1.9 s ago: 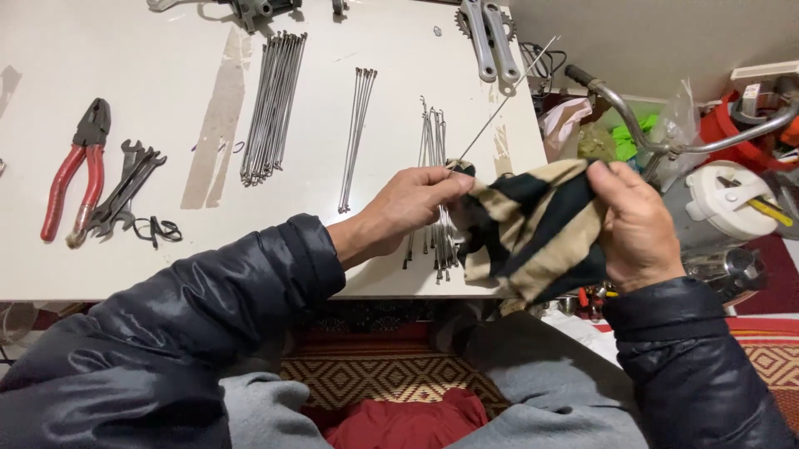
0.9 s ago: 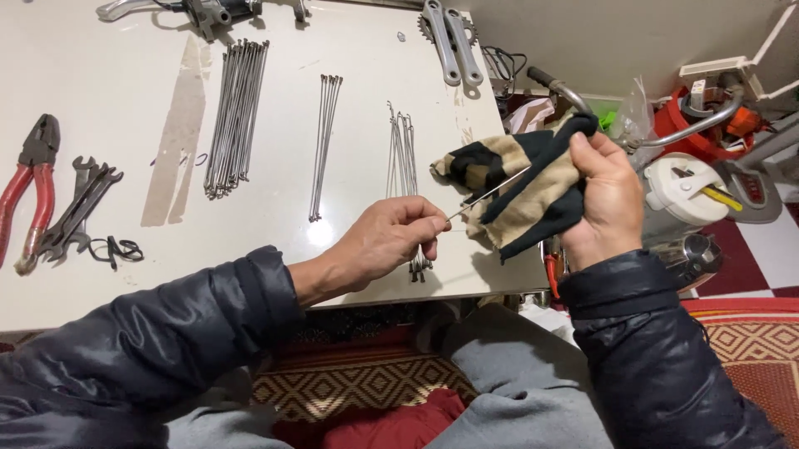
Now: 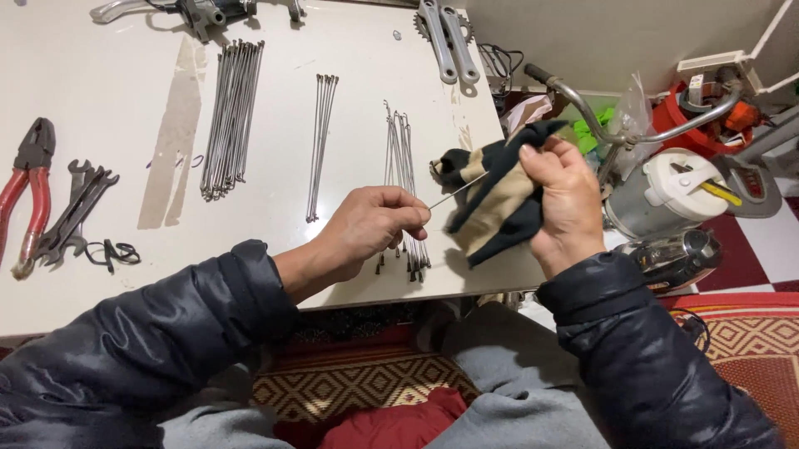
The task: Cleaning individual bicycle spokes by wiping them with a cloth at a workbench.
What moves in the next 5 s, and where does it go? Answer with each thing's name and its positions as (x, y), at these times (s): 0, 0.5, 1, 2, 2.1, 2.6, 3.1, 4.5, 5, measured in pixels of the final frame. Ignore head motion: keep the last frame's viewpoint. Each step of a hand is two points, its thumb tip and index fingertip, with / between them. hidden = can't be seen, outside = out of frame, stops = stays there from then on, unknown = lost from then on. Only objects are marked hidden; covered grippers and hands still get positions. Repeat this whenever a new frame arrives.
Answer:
black and beige striped cloth: (502, 192) (513, 192) (478, 215) (509, 194) (511, 194) (463, 224) (508, 197) (496, 199) (464, 233)
thin metal bicycle spoke: (487, 175) (496, 176) (488, 167) (495, 171) (499, 173) (496, 151) (504, 178) (494, 173) (494, 156)
left hand: (426, 217)/(429, 219) (422, 222)/(428, 226) (426, 219)/(426, 220) (427, 212)/(412, 225) (428, 214)/(415, 226) (429, 203)/(419, 215) (433, 223)/(426, 236) (434, 213)/(424, 235) (435, 206)/(433, 227)
right hand: (524, 148)/(541, 140) (562, 140)/(576, 138) (499, 155)/(499, 157) (555, 140)/(557, 142) (561, 142)/(561, 145) (471, 172)/(478, 175) (559, 144)/(564, 151) (541, 141)/(546, 140) (463, 186)/(470, 188)

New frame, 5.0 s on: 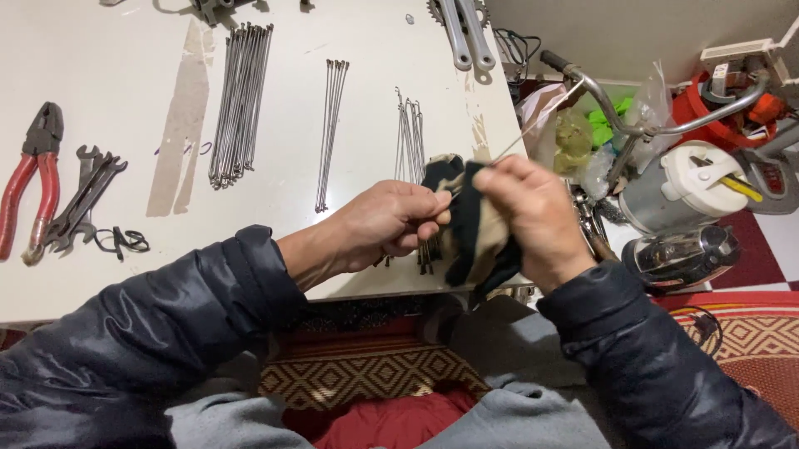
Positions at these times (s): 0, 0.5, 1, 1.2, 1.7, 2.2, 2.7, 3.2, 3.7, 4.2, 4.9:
black and beige striped cloth: (476, 227) (526, 190) (468, 231) (503, 202) (472, 230) (517, 198) (520, 193) (520, 200) (524, 202) (494, 209) (535, 188)
thin metal bicycle spoke: (509, 147) (510, 173) (513, 155) (511, 157) (511, 151) (505, 166) (508, 170) (506, 177) (504, 176) (505, 152) (524, 179)
left hand: (446, 199)/(443, 220) (437, 211)/(426, 231) (442, 199)/(425, 216) (438, 203)/(425, 217) (449, 198)/(429, 221) (438, 207)/(415, 222) (434, 207)/(409, 223) (429, 208)/(405, 225) (433, 206)/(409, 225) (441, 200)/(427, 218) (460, 233)/(451, 236)
right hand: (476, 179)/(483, 181) (588, 132)/(591, 137) (465, 185)/(471, 187) (540, 141)/(544, 141) (473, 180)/(482, 190) (566, 141)/(571, 142) (580, 138)/(578, 137) (585, 155)/(580, 152) (579, 154)/(577, 153) (520, 161)/(515, 154) (597, 137)/(589, 131)

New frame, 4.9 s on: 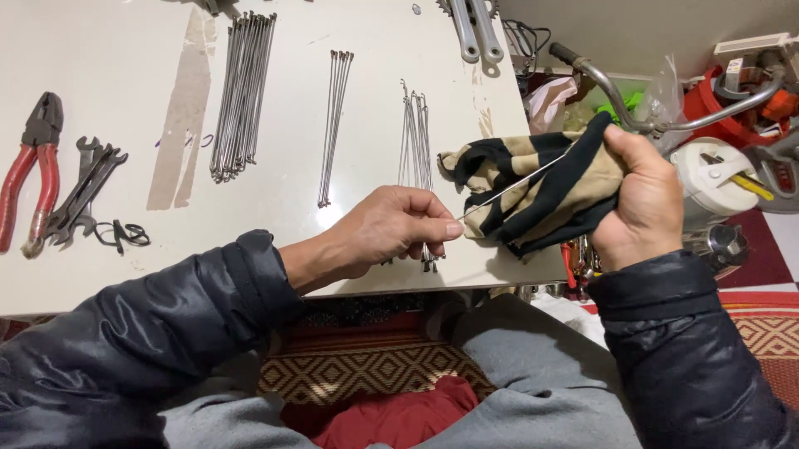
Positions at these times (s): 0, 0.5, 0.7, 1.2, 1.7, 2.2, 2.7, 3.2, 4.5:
black and beige striped cloth: (541, 185) (483, 221) (522, 194) (486, 222) (476, 239) (491, 244) (476, 216) (519, 191) (534, 183)
thin metal bicycle spoke: (529, 176) (528, 149) (528, 164) (519, 138) (471, 229) (481, 223) (529, 125) (527, 161) (531, 168)
left hand: (463, 230)/(454, 233) (461, 209)/(455, 210) (453, 223)/(449, 230) (465, 212)/(462, 215) (446, 192)/(458, 148) (434, 207)/(437, 210) (452, 184)/(465, 188) (450, 211)/(459, 219) (451, 216)/(462, 215)
right hand: (606, 132)/(598, 127) (487, 180)/(490, 183) (573, 135)/(579, 138) (489, 176)/(489, 174) (470, 221)/(469, 229) (495, 206)/(484, 223) (487, 167)/(492, 161) (573, 133)/(577, 138) (600, 114)/(582, 131)

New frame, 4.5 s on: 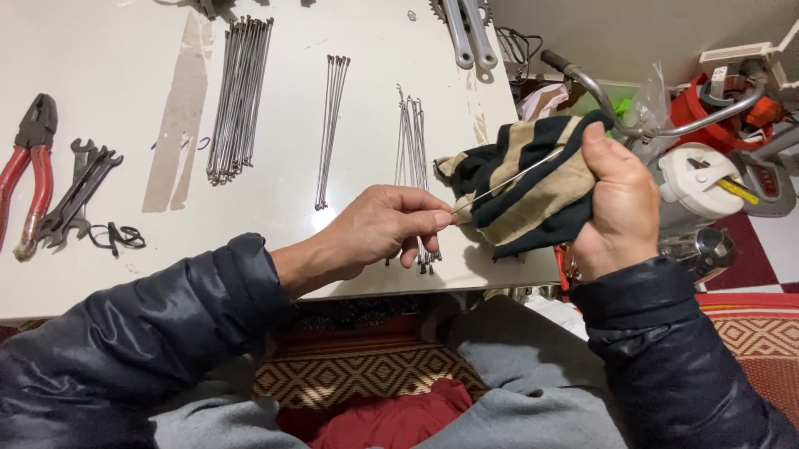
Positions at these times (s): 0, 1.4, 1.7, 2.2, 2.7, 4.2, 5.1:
black and beige striped cloth: (527, 187) (481, 214) (501, 196) (507, 195) (502, 200) (478, 219) (505, 207)
thin metal bicycle spoke: (524, 172) (517, 156) (517, 158) (504, 169) (497, 176) (491, 176) (475, 166)
left hand: (446, 219)/(457, 218) (442, 207)/(439, 200) (439, 210)/(436, 202) (435, 221)/(428, 212) (433, 221)/(430, 222) (433, 210)/(437, 227) (419, 201)/(406, 216)
right hand: (589, 120)/(573, 137) (502, 164)/(507, 187) (536, 136)/(536, 162) (545, 136)/(541, 161) (534, 141)/(531, 163) (495, 176)/(500, 195) (538, 154)/(535, 160)

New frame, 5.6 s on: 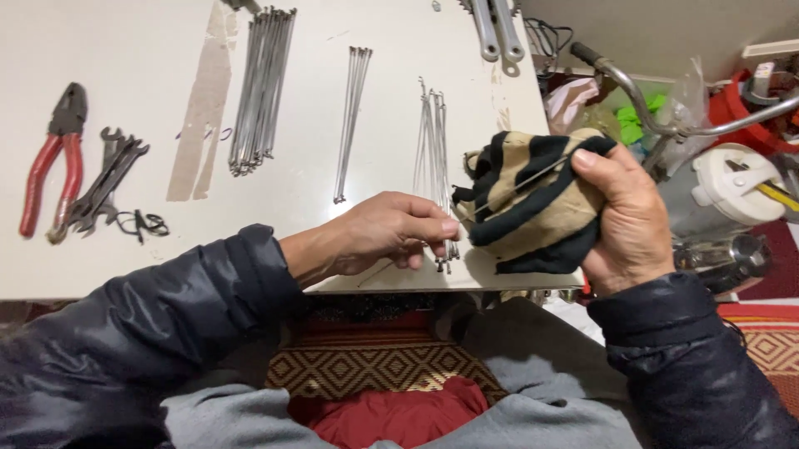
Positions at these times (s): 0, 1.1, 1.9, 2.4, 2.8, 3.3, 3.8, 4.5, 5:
thin metal bicycle spoke: (474, 218) (476, 242) (481, 258) (476, 241) (475, 237) (476, 248) (471, 251) (466, 238) (464, 252)
left hand: (458, 226)/(456, 243) (475, 266)/(459, 260) (469, 278)/(467, 281) (461, 262)/(472, 259) (457, 258)/(474, 260) (456, 270)/(473, 272) (458, 276)/(456, 273) (459, 256)/(455, 258) (468, 262)/(468, 269)
right hand: (579, 159)/(584, 152) (575, 157)/(568, 149) (568, 159)/(563, 153) (572, 157)/(560, 142) (582, 157)/(575, 148) (589, 157)/(575, 143) (584, 160)/(576, 150) (586, 154)/(572, 145) (560, 160)/(557, 155)

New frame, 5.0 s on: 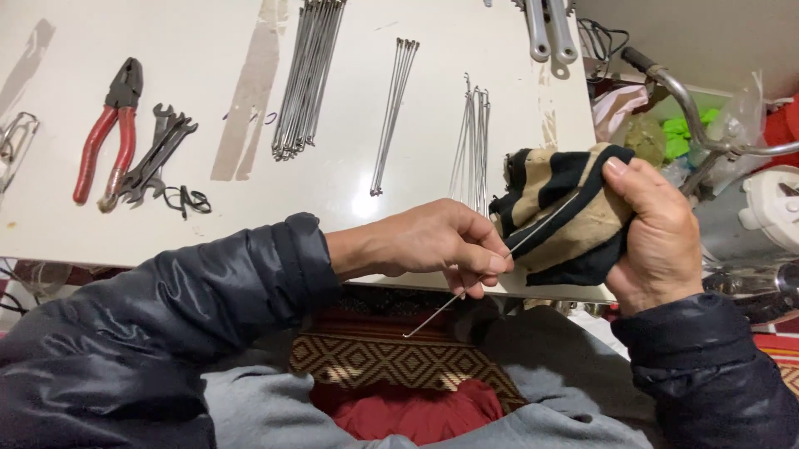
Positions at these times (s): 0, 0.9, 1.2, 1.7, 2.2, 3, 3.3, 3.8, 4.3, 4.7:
thin metal bicycle spoke: (502, 257) (490, 266) (507, 255) (427, 130) (380, 109) stops
left hand: (504, 267)/(503, 274) (510, 276)/(486, 266) (488, 293)/(501, 288) (419, 163)/(418, 153) (385, 149)/(369, 137) (387, 145)/(374, 134) (426, 166)/(411, 163) (439, 203)/(425, 213) (435, 204)/(419, 208) (442, 197)/(434, 215)
right hand: (611, 169)/(607, 164) (596, 171)/(586, 175) (618, 163)/(612, 171) (600, 178)/(602, 186) (598, 182)/(601, 187) (614, 174)/(618, 185) (613, 174)/(614, 185) (619, 171)/(618, 180) (615, 172)/(614, 177) (635, 164)/(631, 173)

